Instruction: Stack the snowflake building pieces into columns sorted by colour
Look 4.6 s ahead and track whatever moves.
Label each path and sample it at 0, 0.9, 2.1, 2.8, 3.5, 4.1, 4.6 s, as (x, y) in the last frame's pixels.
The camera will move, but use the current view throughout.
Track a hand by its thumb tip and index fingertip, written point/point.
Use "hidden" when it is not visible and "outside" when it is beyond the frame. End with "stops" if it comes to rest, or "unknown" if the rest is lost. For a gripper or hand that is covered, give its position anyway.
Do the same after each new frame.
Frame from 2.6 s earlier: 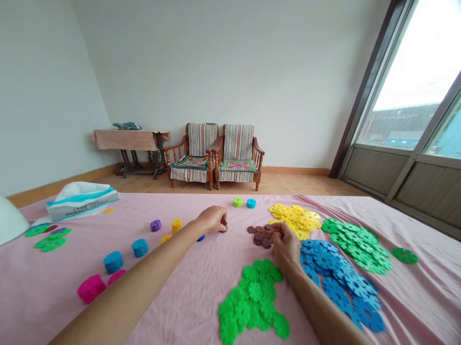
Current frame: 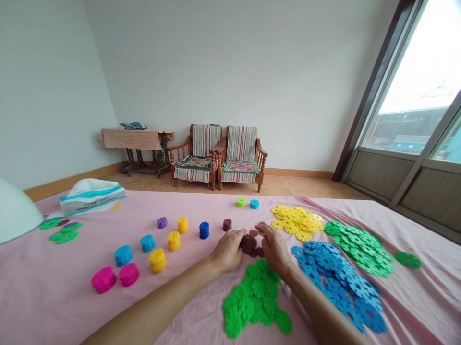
pile of brown snowflake pieces: (251, 244) (250, 242) (240, 245) (220, 262) (217, 279) stops
pile of light green snowflake pieces: (255, 298) (269, 305) (246, 312) stops
left hand: (240, 249)/(254, 234) (276, 291)/(277, 277) (212, 279)/(221, 271) (201, 286)/(214, 260) (196, 288)/(210, 255) (199, 287)/(211, 251) (195, 292)/(210, 249)
right hand: (267, 242)/(254, 229) (285, 233)/(276, 231) (254, 247)/(240, 237) (226, 259)/(220, 249) (214, 264)/(205, 269) (229, 245)/(225, 252) (229, 240)/(225, 243)

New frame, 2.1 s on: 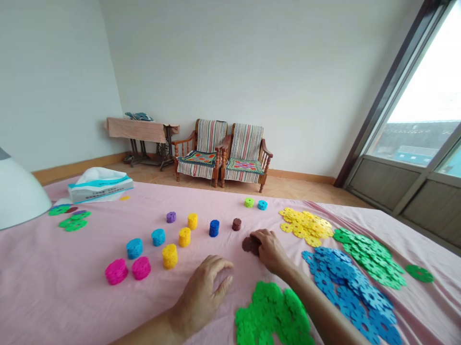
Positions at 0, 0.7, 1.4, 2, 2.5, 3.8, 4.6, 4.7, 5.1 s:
pile of brown snowflake pieces: (251, 245) (232, 261) (230, 278) stops
brown snowflake piece: hidden hidden hidden hidden (241, 257) (239, 250) (232, 238) stops
left hand: (226, 278)/(235, 271) (214, 284)/(227, 258) (209, 286)/(223, 254) (212, 285)/(224, 249) (208, 290)/(223, 247) stops
right hand: (265, 248)/(250, 237) (238, 259)/(232, 248) (227, 263)/(218, 267) (241, 245)/(236, 252) (241, 240)/(235, 242) (245, 256)/(241, 251) (235, 241)/(234, 236) (235, 241)/(234, 237) (252, 240)/(251, 240)

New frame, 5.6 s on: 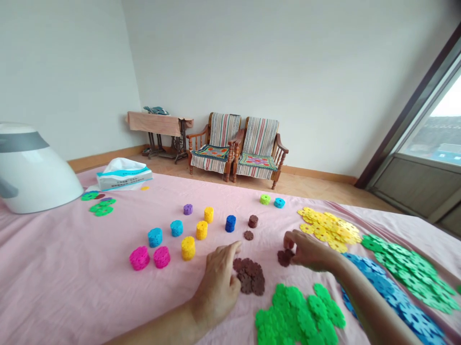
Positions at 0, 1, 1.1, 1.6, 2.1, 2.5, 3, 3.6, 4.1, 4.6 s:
brown snowflake piece: (287, 255) (249, 232) (249, 231) (248, 234) (248, 234) (248, 234) (248, 234) (248, 234) hidden hidden
brown snowflake piece: hidden hidden hidden hidden hidden (269, 255) (265, 248) (265, 242) (250, 231) (248, 233)
right hand: (295, 260)/(288, 250) (251, 235)/(250, 230) (250, 237)/(250, 230) (249, 238)/(251, 232) (249, 238)/(251, 232) (276, 252)/(271, 245) (272, 255)/(266, 248) (269, 246)/(266, 244) (252, 235)/(248, 231) (251, 237)/(246, 231)

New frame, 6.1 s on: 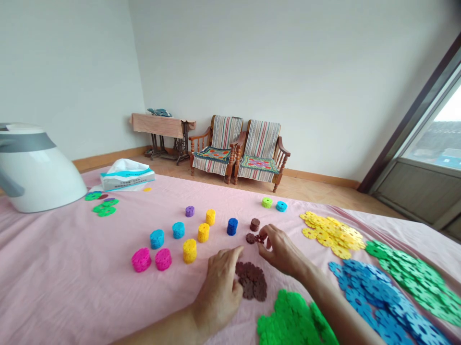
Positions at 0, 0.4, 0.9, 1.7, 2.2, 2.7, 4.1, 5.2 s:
brown snowflake piece: (260, 240) (252, 234) (250, 235) (250, 236) (250, 236) hidden hidden hidden
brown snowflake piece: hidden hidden hidden (254, 270) (255, 253) (252, 234) (251, 235) hidden
brown snowflake piece: hidden hidden hidden hidden hidden hidden (257, 275) (251, 234)
right hand: (263, 244)/(260, 242) (255, 238)/(250, 232) (254, 237)/(250, 238) (263, 279)/(252, 272) (261, 261)/(255, 255) (253, 237)/(254, 235) (269, 284)/(256, 276) (254, 237)/(253, 236)

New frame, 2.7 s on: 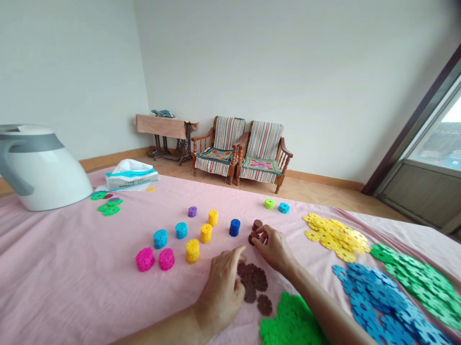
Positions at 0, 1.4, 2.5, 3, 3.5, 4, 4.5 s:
brown snowflake piece: hidden (259, 277) (254, 235) (253, 235) (253, 235) hidden hidden
brown snowflake piece: hidden hidden hidden (258, 272) (259, 271) (254, 234) (253, 235)
right hand: (255, 238)/(256, 236) (271, 286)/(258, 277) (256, 238)/(255, 237) (267, 250)/(262, 250) (269, 278)/(259, 272) (256, 237)/(257, 234) (263, 235)/(261, 235)

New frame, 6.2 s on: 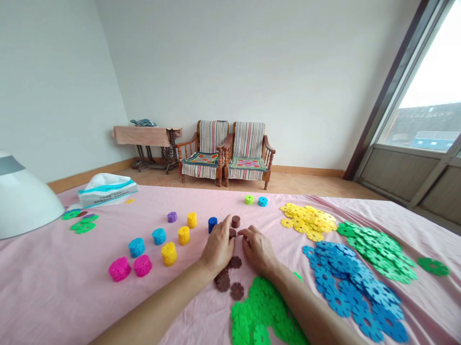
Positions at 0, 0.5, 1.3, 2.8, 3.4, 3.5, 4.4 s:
brown snowflake piece: hidden hidden (247, 247) (214, 261) (238, 227) (236, 228) (229, 231)
left hand: (229, 238)/(235, 217) (220, 253)/(230, 228) (215, 251)/(223, 230) (213, 255)/(212, 266) (207, 247)/(208, 256) (207, 247)/(209, 256) (206, 254)/(210, 253)
right hand: (245, 239)/(237, 235) (245, 241)/(236, 238) (243, 254)/(237, 249) (220, 265)/(217, 261) (234, 234)/(236, 228) (235, 232)/(237, 228) (234, 222)/(234, 222)

